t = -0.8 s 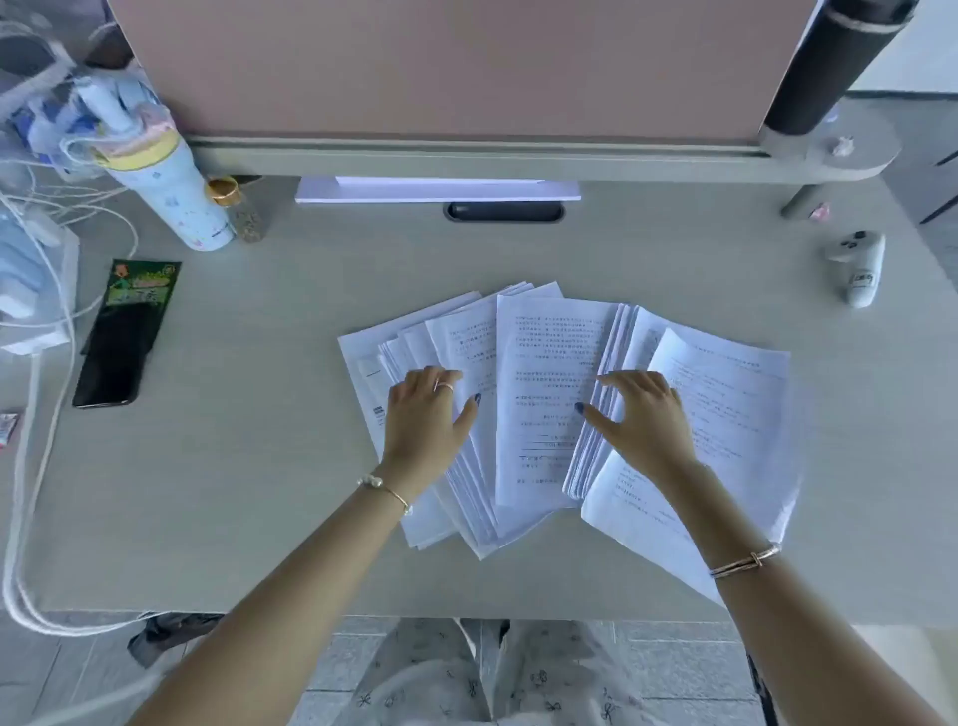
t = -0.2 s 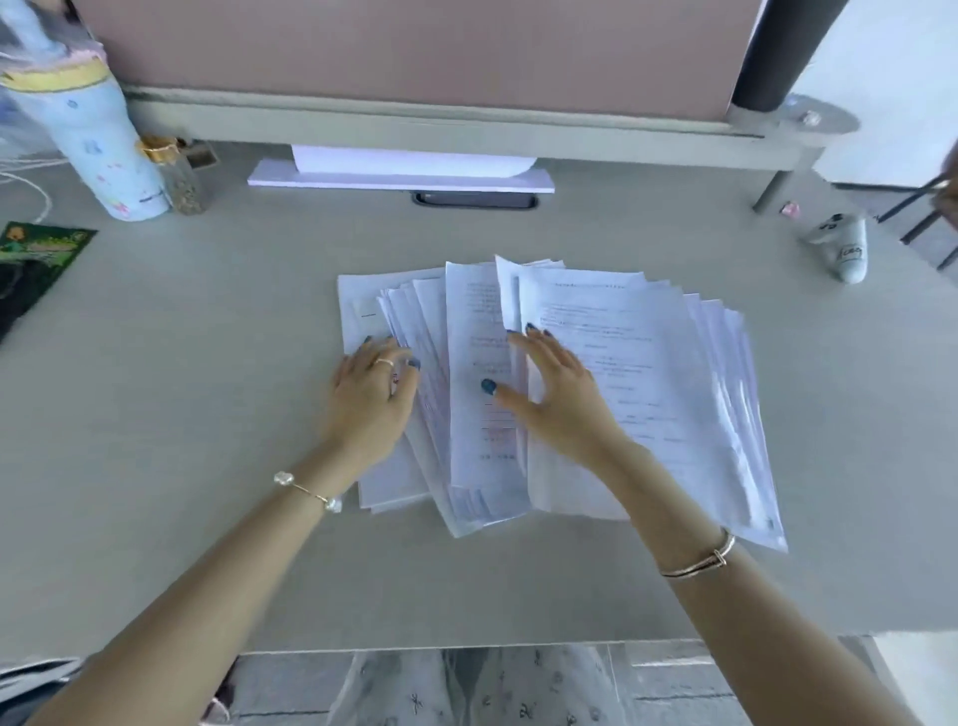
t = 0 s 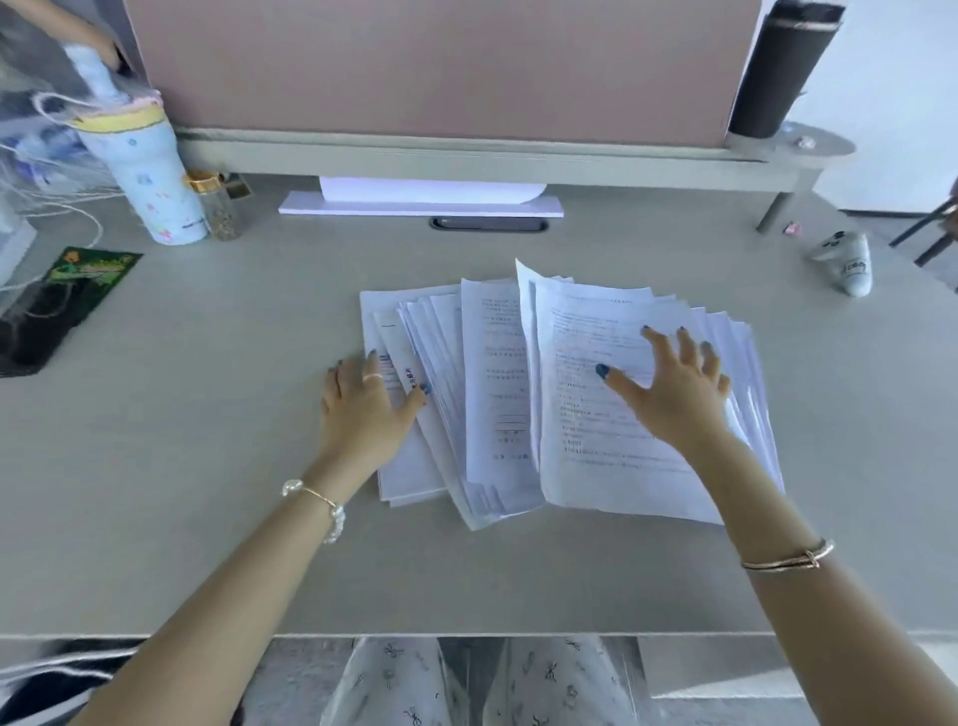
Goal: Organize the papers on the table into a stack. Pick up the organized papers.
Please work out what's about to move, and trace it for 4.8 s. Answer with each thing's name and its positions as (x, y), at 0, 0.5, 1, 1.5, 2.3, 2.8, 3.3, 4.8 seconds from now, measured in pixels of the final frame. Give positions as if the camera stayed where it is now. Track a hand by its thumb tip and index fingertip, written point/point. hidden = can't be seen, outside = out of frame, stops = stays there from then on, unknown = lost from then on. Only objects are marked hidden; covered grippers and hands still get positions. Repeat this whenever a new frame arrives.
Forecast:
stack of printed white papers: (566, 397) (563, 395) (551, 398) (538, 393) (562, 201) (555, 232) (558, 239) (646, 265)
left hand: (422, 385)/(372, 353) (459, 339)/(451, 380) (490, 355)/(444, 361) (488, 378)/(464, 367) (504, 266)/(459, 222) (496, 281)/(466, 228) (495, 288)/(488, 271) (570, 373)/(562, 360)
right hand: (603, 366)/(649, 326) (533, 386)/(582, 348) (623, 351)/(664, 351) (576, 349)/(603, 360) (619, 284)/(644, 261) (614, 294)/(644, 241) (591, 305)/(595, 282) (655, 390)/(661, 396)

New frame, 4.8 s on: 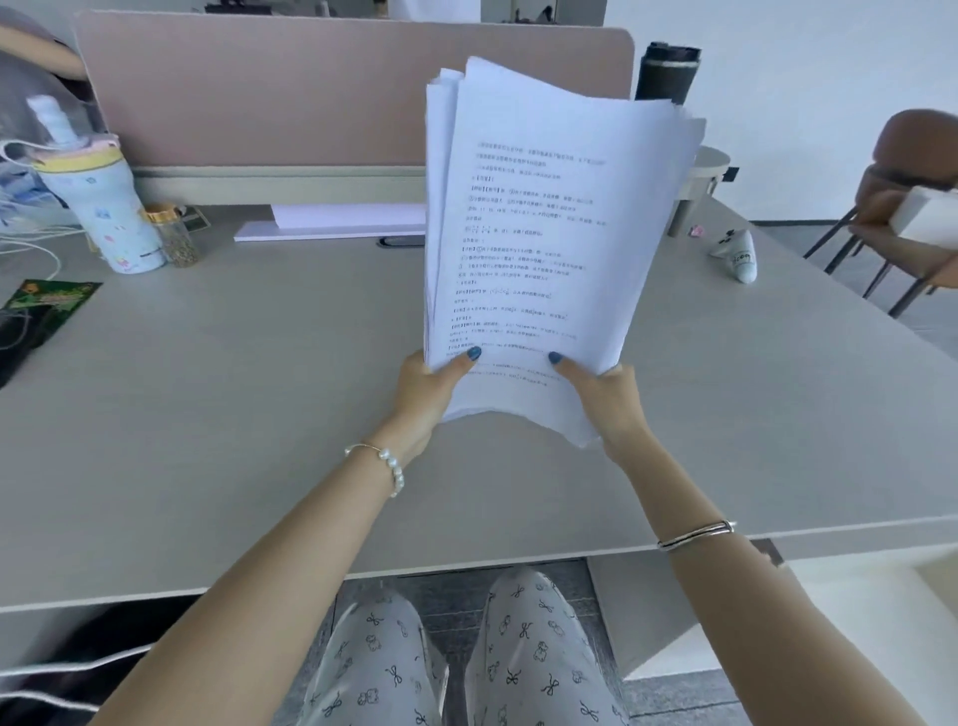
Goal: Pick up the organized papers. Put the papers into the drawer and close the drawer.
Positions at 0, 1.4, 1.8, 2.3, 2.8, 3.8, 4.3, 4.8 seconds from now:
stack of printed white papers: (539, 254) outside outside outside outside outside outside hidden
light grey cabinet drawer: (883, 636) (883, 636) (883, 636) (883, 636) (883, 636) outside outside (902, 588)
left hand: (485, 348)/(480, 339) outside outside outside outside outside outside outside
right hand: (555, 356)/(561, 361) outside outside outside outside outside (950, 688)/outside (870, 585)/outside

